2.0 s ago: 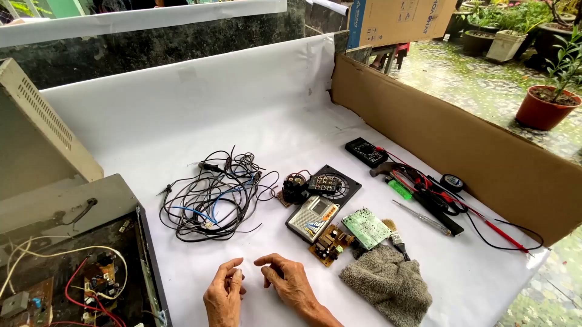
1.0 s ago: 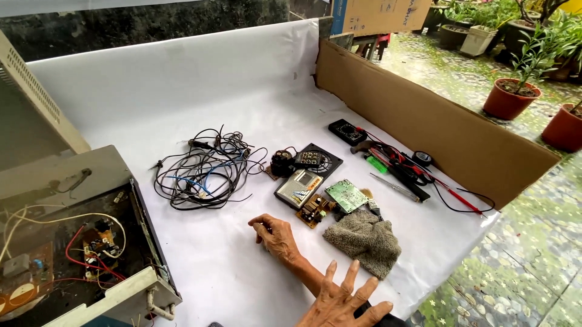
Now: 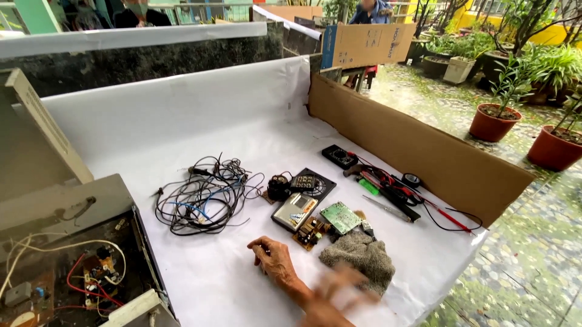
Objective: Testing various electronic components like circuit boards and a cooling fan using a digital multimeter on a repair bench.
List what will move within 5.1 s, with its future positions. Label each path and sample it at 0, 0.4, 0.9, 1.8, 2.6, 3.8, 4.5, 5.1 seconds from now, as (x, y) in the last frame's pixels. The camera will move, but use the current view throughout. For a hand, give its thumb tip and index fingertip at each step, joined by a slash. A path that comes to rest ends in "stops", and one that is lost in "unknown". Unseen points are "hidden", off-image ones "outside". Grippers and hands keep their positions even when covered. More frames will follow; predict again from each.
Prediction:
gray cloth rag: (360, 260) (353, 256) (401, 245) (349, 213) stops
tangled bundle of cables: (206, 195) (206, 195) (206, 195) (200, 195) (193, 186) stops
round black mechanism: (278, 188) (278, 188) (278, 188) (278, 188) (275, 189) (243, 263) (242, 260) (240, 259)
short brown looped wire: (286, 174) (286, 174) (286, 174) (286, 174) (286, 174) (274, 184) (250, 149) hidden
left hand: (347, 318)/(330, 244) (235, 261)/(234, 249) (235, 261)/(237, 251) (233, 271)/(223, 262) (229, 267)/(223, 257) (227, 267)/(219, 261) (227, 265)/(223, 254) (225, 264)/(221, 254)
right hand: (255, 247)/(249, 248) (329, 263)/(326, 243) (401, 251)/(401, 227) (204, 230)/(224, 199) (263, 191)/(275, 169) (265, 195)/(266, 195) (254, 135)/(253, 134) (262, 150)/(259, 147)

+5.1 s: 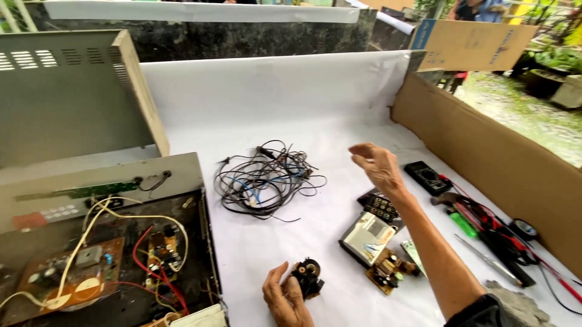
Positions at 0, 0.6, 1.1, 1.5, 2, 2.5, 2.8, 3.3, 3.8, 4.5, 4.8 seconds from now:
round black mechanism: (306, 278) (304, 279) (304, 282) (306, 281) (306, 280) (311, 222) (332, 200) stops
silver cassette recorder: (368, 238) (368, 238) (368, 238) (368, 238) (368, 238) (368, 238) (368, 238) (339, 266) (303, 268) (295, 275) (295, 275)
black RCA jack panel: (383, 206) (386, 212) (361, 230) (362, 228) (370, 227) (370, 227) (370, 227) (370, 227) (364, 227) (326, 247) (326, 247)
green circuit board: (412, 253) (412, 253) (412, 253) (412, 253) (412, 253) (412, 253) (412, 253) (412, 253) (412, 253) (412, 253) (428, 256)
left hand: (291, 281)/(286, 266) (288, 280)/(283, 268) (287, 282)/(284, 270) (288, 283)/(286, 268) (284, 283)/(284, 266) (286, 285)/(273, 268) (285, 285)/(274, 269) (287, 284)/(281, 268) (287, 284)/(274, 269) (285, 282)/(262, 271) (293, 282)/(264, 271)
right hand: (353, 157)/(349, 152) (394, 206)/(393, 205) (390, 207)/(388, 206) (381, 239)/(368, 220) (329, 284)/(315, 245) (312, 228)/(310, 209) (327, 198)/(335, 184) (345, 294)/(336, 244) (350, 237)/(358, 218) (358, 241)/(356, 222) (412, 265)/(423, 227)

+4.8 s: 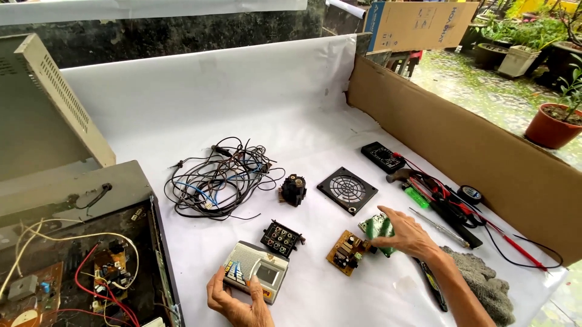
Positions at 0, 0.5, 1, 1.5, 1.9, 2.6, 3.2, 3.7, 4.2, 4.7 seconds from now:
black RCA jack panel: (282, 239) (282, 239) (283, 239) (270, 226) stops
green circuit board: (379, 233) (385, 237) (385, 237) (385, 237) (385, 237) (312, 237) (320, 237) (334, 241) (309, 259) (307, 265)
brown circuit board: (348, 252) (338, 259) (308, 295) stops
black square fan grille: (347, 191) (347, 191) (347, 191) (345, 191) (338, 197) stops
left hand: (253, 279)/(221, 273) (250, 285)/(225, 270) (249, 282)/(228, 269) (254, 281)/(234, 267) (254, 283)/(235, 269) (253, 283)/(237, 266) (269, 280)/(247, 264) (266, 279)/(263, 266) (280, 277)/(277, 271) (276, 276)/(275, 279)
right hand: (370, 243)/(378, 205) (335, 277)/(330, 248) (291, 250)/(293, 227) (334, 209)/(341, 193) (361, 230)/(361, 203) (310, 251)/(313, 212) (314, 258)/(328, 220) (351, 232)/(347, 228) (327, 247)/(321, 245) (324, 253)/(319, 253)

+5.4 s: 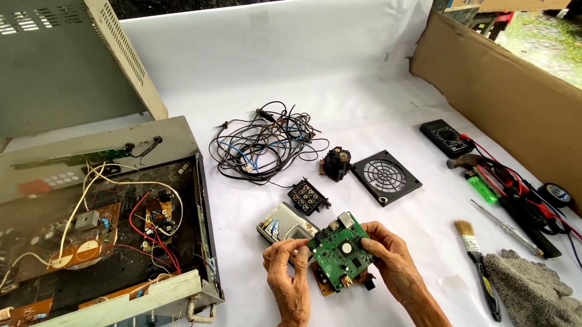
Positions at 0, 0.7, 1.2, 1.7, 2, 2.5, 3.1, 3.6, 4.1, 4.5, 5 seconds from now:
silver cassette recorder: (287, 231) (292, 233) (292, 236) (294, 232) (296, 234) (295, 233) (293, 234) (292, 234) (287, 235) (270, 231) (266, 234)
green circuit board: (343, 251) (373, 217) (372, 214) (369, 217) (365, 221) stops
brown circuit board: (336, 283) (336, 283) (336, 283) (336, 283) (336, 283) (342, 271) (362, 258) (333, 272) (317, 296) stops
left hand: (303, 249)/(308, 245) (306, 252)/(298, 237) (302, 255)/(294, 235) (307, 253)/(296, 235) (295, 255)/(290, 234) (288, 250)/(287, 233) (285, 249)/(287, 233) (270, 251)/(264, 232) (270, 252)/(264, 232) (280, 252)/(278, 233) (290, 257)/(303, 242)
right hand: (361, 240)/(357, 238) (392, 222)/(392, 214) (385, 225)/(389, 209) (384, 231)/(393, 210) (367, 243)/(364, 235) (347, 263)/(342, 254) (363, 247)/(354, 237) (350, 251)/(346, 231) (303, 262)/(308, 225) (316, 216)/(323, 193) (326, 207)/(316, 188)

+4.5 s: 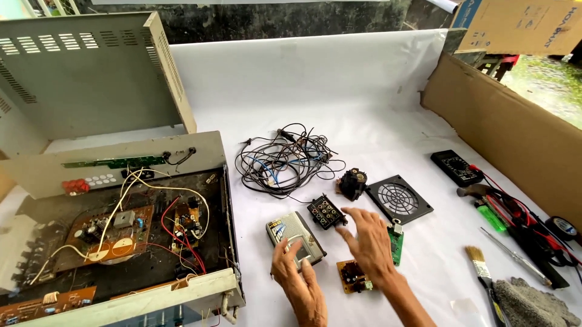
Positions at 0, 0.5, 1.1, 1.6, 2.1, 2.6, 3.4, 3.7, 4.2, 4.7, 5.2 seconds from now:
black RCA jack panel: (326, 212) (324, 210) (334, 242) (336, 243) (346, 259) (349, 264) (353, 270) (353, 267) (355, 267) (359, 265) (361, 263)
left hand: (302, 261)/(301, 243) (313, 265)/(324, 252) (342, 263)/(310, 232) (328, 254)/(329, 238) (322, 256)/(343, 254) (321, 257)/(338, 255) (324, 259)/(355, 261) (325, 257)/(353, 261) (326, 256)/(355, 263) (324, 256)/(359, 262) (329, 261)/(358, 259)
right hand: (334, 231)/(341, 210) (342, 224)/(334, 205) (356, 266)/(353, 240) (362, 257)/(359, 244) (369, 253)/(360, 246) (372, 253)/(368, 251) (369, 254)/(360, 251) (369, 252)/(362, 249) (369, 252)/(363, 251) (371, 251)/(364, 250) (375, 247)/(368, 246)

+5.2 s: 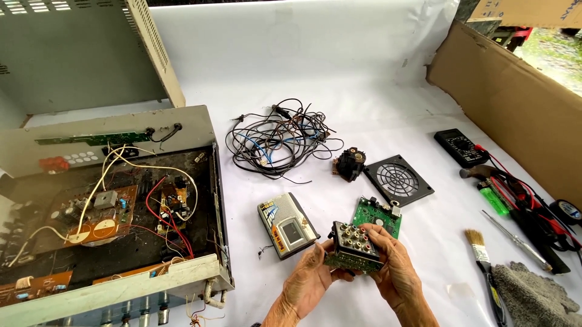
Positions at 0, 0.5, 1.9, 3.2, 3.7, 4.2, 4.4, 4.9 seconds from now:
black RCA jack panel: (355, 245) (342, 234) (333, 238) (326, 234) stops
left hand: (320, 244)/(352, 241) (356, 262)/(322, 216) (316, 244)/(343, 244) (301, 237)/(350, 246) (301, 238)/(350, 244) (303, 240)/(343, 236) (304, 240)/(344, 234) (305, 239)/(347, 238)
right hand: (370, 229)/(362, 228) (357, 250)/(362, 233) (372, 233)/(365, 229) (367, 240)/(361, 240) stops

